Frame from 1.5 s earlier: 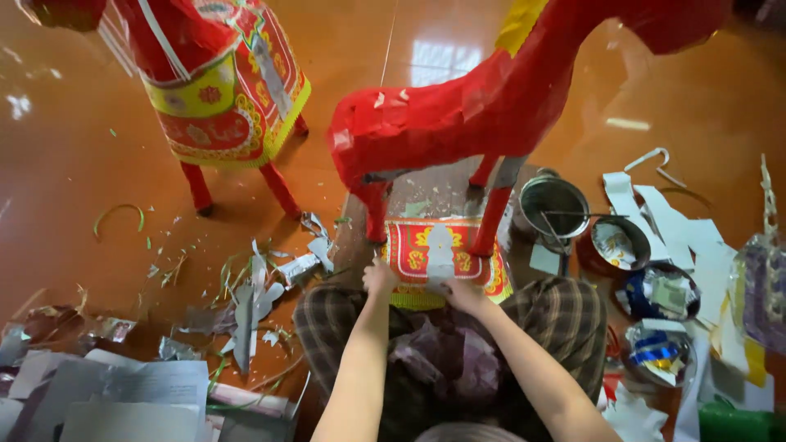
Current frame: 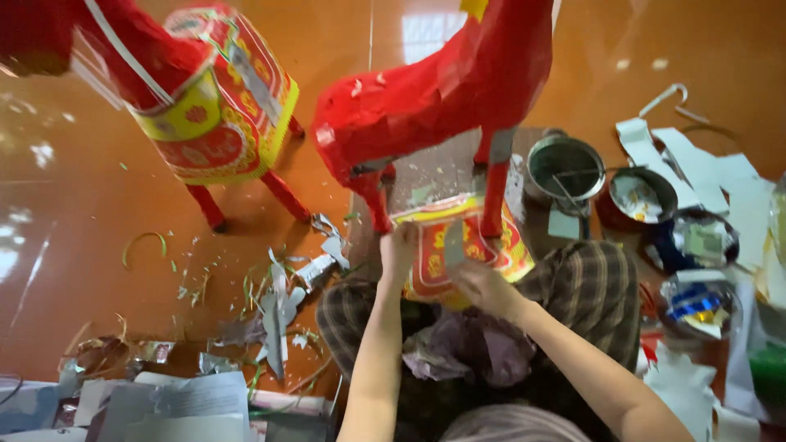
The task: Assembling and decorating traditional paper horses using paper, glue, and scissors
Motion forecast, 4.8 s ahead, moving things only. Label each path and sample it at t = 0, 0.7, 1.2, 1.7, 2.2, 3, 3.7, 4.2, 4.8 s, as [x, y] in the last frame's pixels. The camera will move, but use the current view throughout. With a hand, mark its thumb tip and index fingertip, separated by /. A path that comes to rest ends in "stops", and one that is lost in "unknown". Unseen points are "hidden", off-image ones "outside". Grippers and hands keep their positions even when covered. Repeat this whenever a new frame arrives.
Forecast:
red and yellow paper saddle panel with silver patch: [457, 248] [422, 222] [421, 195] [424, 194] [417, 197] stops
left hand: [413, 227]/[412, 242] [314, 186]/[318, 191] [323, 177]/[317, 184] [363, 147]/[349, 129] [400, 116]/[381, 98] [336, 132]/[316, 104] [371, 201]/[337, 179] [318, 193]/[283, 185] [240, 295]/[239, 296]
right hand: [454, 281]/[446, 273] [505, 183]/[507, 185] [508, 149]/[511, 165] [504, 144]/[511, 160] [490, 150]/[553, 88] [527, 119]/[552, 87] [443, 158]/[424, 110] [486, 247]/[463, 233] [542, 267]/[551, 272]

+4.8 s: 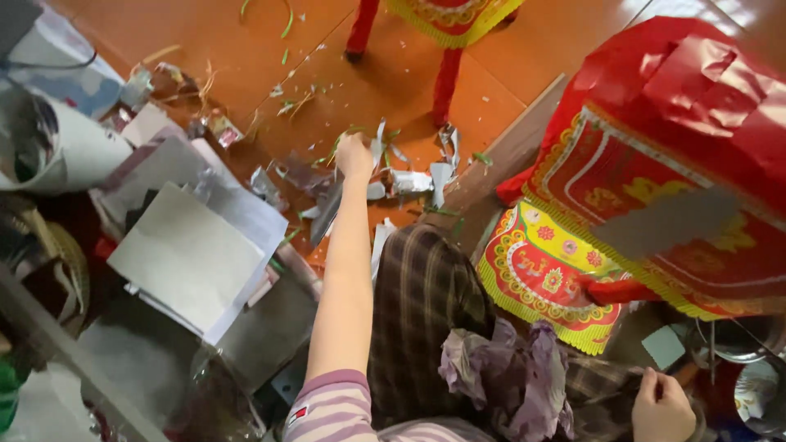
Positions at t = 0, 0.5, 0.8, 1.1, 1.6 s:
long pointed silver paper scrap: [327, 211] [327, 211] [327, 211] [320, 211] [351, 195]
thin dark glue applicator stick: [712, 350] [712, 350] [713, 354] [700, 349] [686, 329]
left hand: [366, 142]/[364, 142] [367, 145]/[360, 142] [361, 147]/[359, 141] [360, 146]/[360, 144] [354, 143]/[348, 143]
right hand: [653, 373]/[655, 384] [652, 376]/[653, 385] [707, 382]/[715, 378] [694, 367]/[727, 378] [681, 357]/[688, 346]

